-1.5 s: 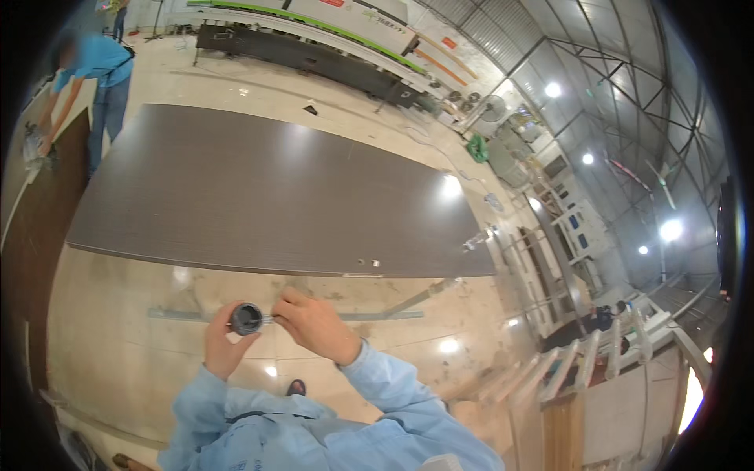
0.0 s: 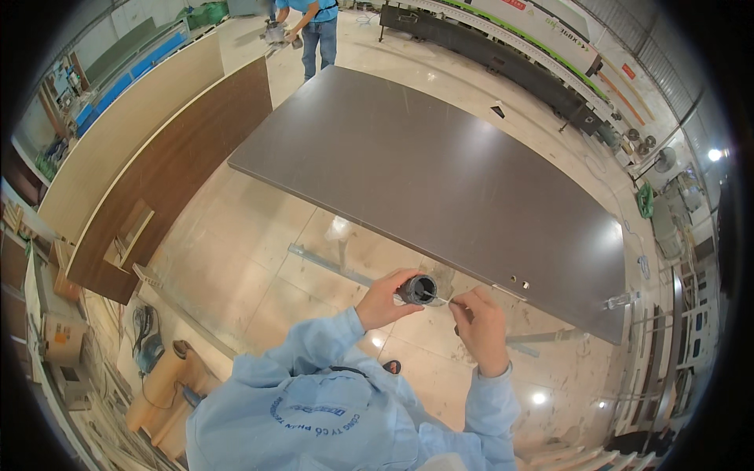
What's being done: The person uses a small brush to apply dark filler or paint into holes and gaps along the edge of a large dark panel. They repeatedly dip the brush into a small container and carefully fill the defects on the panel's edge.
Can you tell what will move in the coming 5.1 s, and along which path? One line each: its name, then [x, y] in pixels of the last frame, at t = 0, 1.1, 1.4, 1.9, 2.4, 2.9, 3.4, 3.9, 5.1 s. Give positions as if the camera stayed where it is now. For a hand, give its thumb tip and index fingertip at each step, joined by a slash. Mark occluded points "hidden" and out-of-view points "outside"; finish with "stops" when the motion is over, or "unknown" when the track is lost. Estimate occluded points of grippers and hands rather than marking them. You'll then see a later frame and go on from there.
small jar of dark paint: [418, 290] [405, 292] [415, 313] [412, 344] [380, 338] [318, 314] [370, 326] [399, 341] [388, 339]
small thin paintbrush: [441, 300] [480, 296] [530, 326] [558, 298] [499, 274] [335, 222] [515, 318] [513, 305] [507, 301]
dark brown piece of sandpaper: [463, 320] [465, 321] [517, 331] [551, 307] [498, 284] [342, 238] [498, 323] [502, 313] [495, 314]
left hand: [419, 309]/[422, 273] [405, 314]/[412, 281] [413, 332]/[424, 298] [411, 361]/[419, 332] [380, 353]/[387, 324] [322, 331]/[324, 301] [366, 343]/[380, 316] [394, 357]/[408, 331] [385, 355]/[397, 328]
right hand: [452, 308]/[456, 306] [477, 306]/[474, 306] [527, 327]/[524, 329] [558, 304]/[559, 306] [500, 281]/[504, 282] [345, 234]/[347, 234] [510, 320]/[510, 321] [511, 309]/[511, 309] [511, 310]/[511, 312]

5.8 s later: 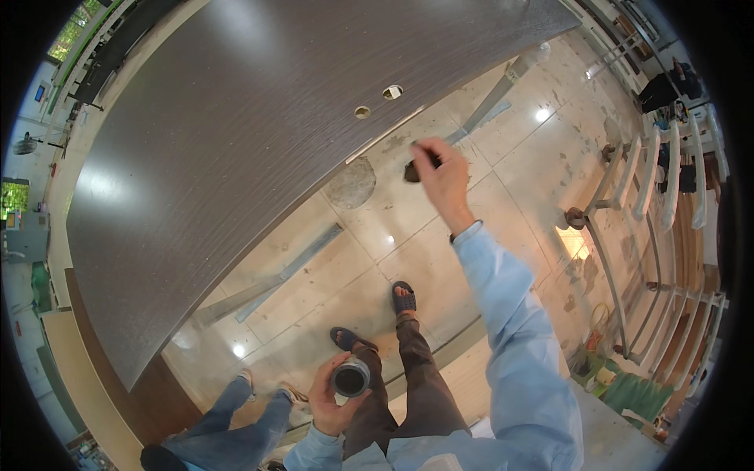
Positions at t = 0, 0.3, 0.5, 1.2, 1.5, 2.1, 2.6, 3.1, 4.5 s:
small jar of dark paint: [350, 378] [352, 379] [351, 379] [332, 384] [322, 390] [297, 403] [299, 400] [310, 398] [243, 426]
small thin paintbrush: [413, 142] [395, 158] [388, 164] [322, 208] [336, 208] [324, 216] [387, 156] [316, 221] [165, 313]
dark brown piece of sandpaper: [415, 170] [400, 186] [388, 194] [338, 238] [345, 236] [327, 245] [386, 196] [323, 249] [175, 320]
left hand: [370, 392]/[342, 357] [370, 392]/[343, 357] [370, 394]/[341, 357] [352, 394]/[321, 363] [342, 399]/[310, 370] [316, 413]/[285, 384] [319, 410]/[288, 379] [331, 410]/[297, 379] [255, 437]/[232, 413]
right hand: [419, 147]/[423, 144] [400, 162]/[403, 160] [390, 173]/[393, 170] [342, 210]/[344, 206] [340, 217]/[343, 212] [326, 224]/[329, 220] [389, 171]/[393, 170] [320, 228]/[322, 224] [175, 312]/[167, 313]

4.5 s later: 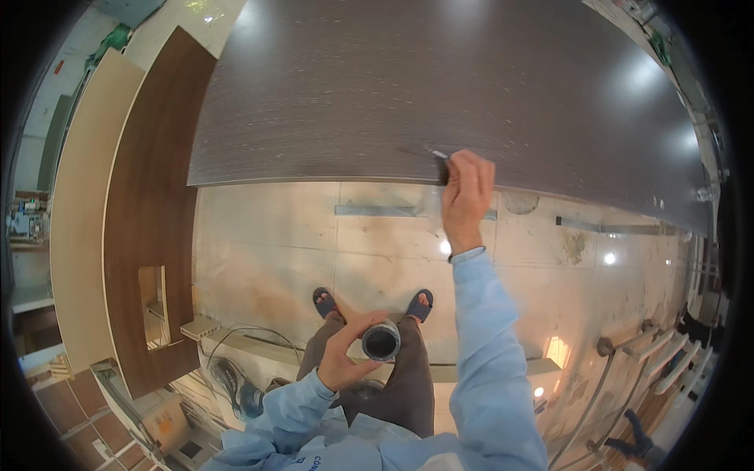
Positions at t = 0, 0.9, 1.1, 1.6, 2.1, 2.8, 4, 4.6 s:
small jar of dark paint: [381, 341] [280, 323] [305, 328] [338, 334] [331, 335] [311, 339] stops
small thin paintbrush: [436, 153] [505, 215] [500, 201] [555, 212] [559, 206] [548, 210] [493, 201] [544, 202]
dark brown piece of sandpaper: [443, 172] [481, 244] [484, 233] [537, 232] [539, 233] [525, 235] [481, 233] [526, 234]
left hand: [384, 361]/[379, 318] [286, 343]/[282, 299] [312, 348]/[313, 304] [343, 355]/[348, 311] [336, 356]/[340, 312] [321, 360]/[319, 318] stops
right hand: [449, 165]/[452, 158] [496, 227]/[499, 225] [499, 216]/[503, 215] [553, 219]/[555, 218] [557, 218]/[557, 216] [538, 219]/[541, 219] [503, 212]/[507, 210] [547, 216]/[550, 216]

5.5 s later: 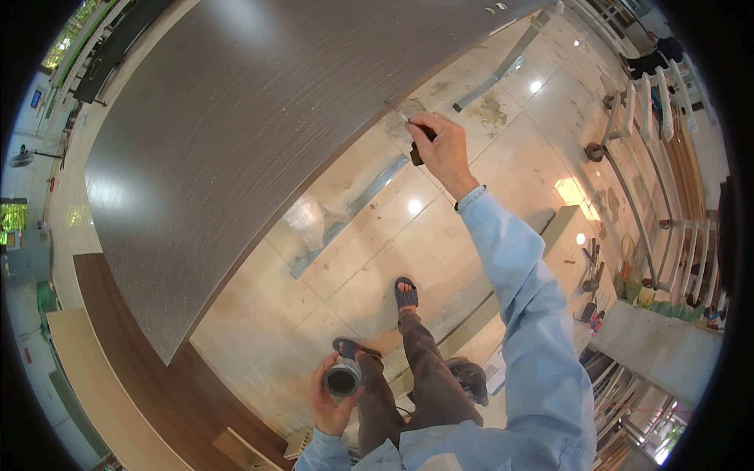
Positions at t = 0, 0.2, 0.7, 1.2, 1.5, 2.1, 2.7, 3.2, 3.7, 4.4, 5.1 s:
small jar of dark paint: [342, 380] [346, 373] [363, 346] [362, 348] [354, 354] [306, 399] [291, 422] [280, 401] [283, 362] [290, 370] [290, 374]
small thin paintbrush: [402, 115] [457, 74] [520, 50] [475, 13] [415, 56] [199, 318] [168, 364] [241, 357] [286, 367] [294, 381] [301, 380]
dark brown piece of sandpaper: [418, 151] [457, 107] [510, 71] [476, 31] [425, 72] [215, 320] [240, 350] [262, 372] [296, 361] [310, 372] [324, 383]
left hand: [363, 389]/[330, 359] [367, 383]/[336, 351] [386, 361]/[351, 323] [384, 360]/[348, 325] [375, 366]/[340, 331] [326, 410]/[293, 381] [307, 428]/[278, 410] [295, 406]/[265, 389] [295, 372]/[266, 352] [304, 377]/[273, 358] [304, 383]/[271, 362]
right hand: [418, 117]/[419, 112] [456, 86]/[456, 85] [514, 52]/[515, 55] [480, 19]/[483, 16] [427, 63]/[430, 59] [218, 316]/[209, 313] [182, 360]/[173, 361] [249, 358]/[244, 356] [307, 375]/[295, 373] [308, 378]/[300, 379] [314, 377]/[311, 376]

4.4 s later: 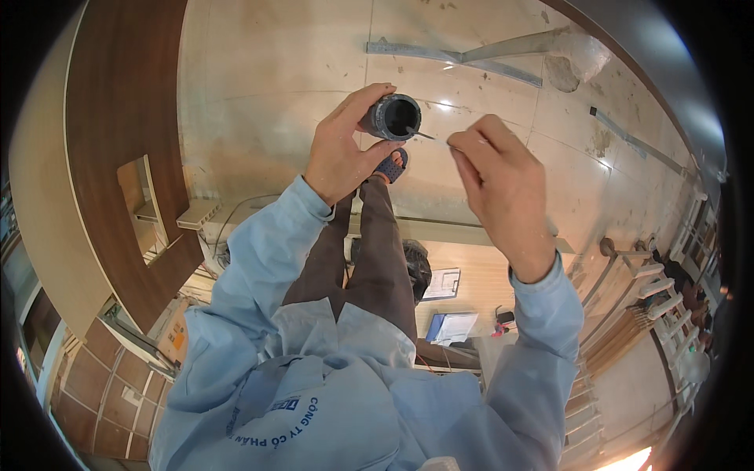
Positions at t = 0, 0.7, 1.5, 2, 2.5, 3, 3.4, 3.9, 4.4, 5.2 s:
small jar of dark paint: [395, 118] [399, 123] [360, 107] [394, 168] [392, 167] [379, 166] [370, 163] [360, 157] [350, 156] [331, 158]
small thin paintbrush: [431, 138] [439, 145] [504, 145] [603, 79] [590, 62] [595, 67] [608, 75] [556, 40] [596, 64] [542, 38]
dark brown piece of sandpaper: [469, 147] [478, 176] [501, 203] [576, 105] [568, 89] [572, 92] [580, 101] [540, 85] [564, 91] [519, 65]
left hand: [399, 141]/[392, 86] [401, 148]/[393, 87] [369, 134]/[366, 77] [392, 190]/[402, 139] [394, 192]/[400, 139] [383, 192]/[389, 138] [374, 188]/[380, 134] [364, 184]/[369, 128] [355, 183]/[358, 128] [336, 185]/[338, 131]
right hand: [458, 152]/[457, 144] [467, 157]/[470, 154] [511, 162]/[516, 157] [597, 90]/[598, 88] [591, 74]/[591, 70] [590, 76]/[593, 73] [599, 84]/[601, 82] [565, 60]/[568, 55] [582, 70]/[584, 68] [531, 41]/[537, 43]

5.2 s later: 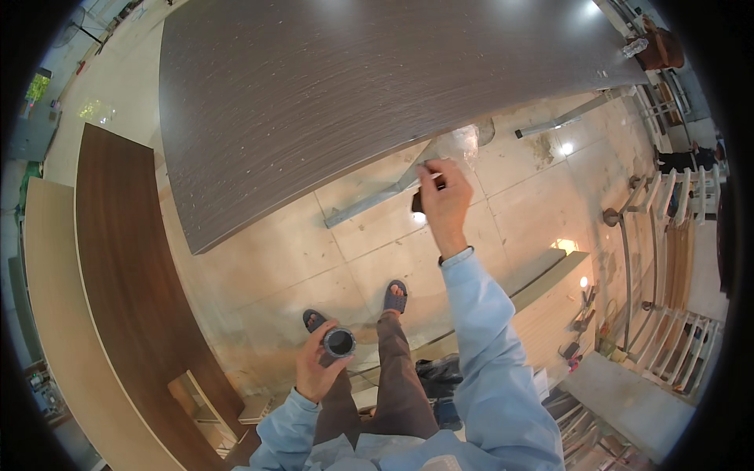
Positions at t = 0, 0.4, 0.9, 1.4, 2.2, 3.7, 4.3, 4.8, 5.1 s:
small jar of dark paint: [338, 343] [327, 345] [320, 346] [313, 348] [302, 349] [270, 359] stops
small thin paintbrush: [421, 161] [420, 160] [369, 177] [372, 175] [329, 197] [247, 239] [242, 246] [241, 246] [255, 241]
dark brown piece of sandpaper: [419, 199] [417, 196] [376, 218] [373, 219] [339, 239] [261, 282] [258, 284] [258, 285] [268, 278]
left hand: [351, 358]/[333, 323] [342, 359]/[323, 325] [333, 361]/[313, 328] [327, 363]/[304, 329] [315, 365]/[293, 332] [281, 372]/[261, 341] stops
right hand: [415, 172]/[420, 169] [415, 165]/[420, 162] [384, 180]/[389, 177] [376, 187]/[378, 181] [343, 205]/[345, 199] [261, 249]/[262, 246] [249, 254]/[252, 252] [247, 257]/[250, 256] [261, 247]/[263, 246]

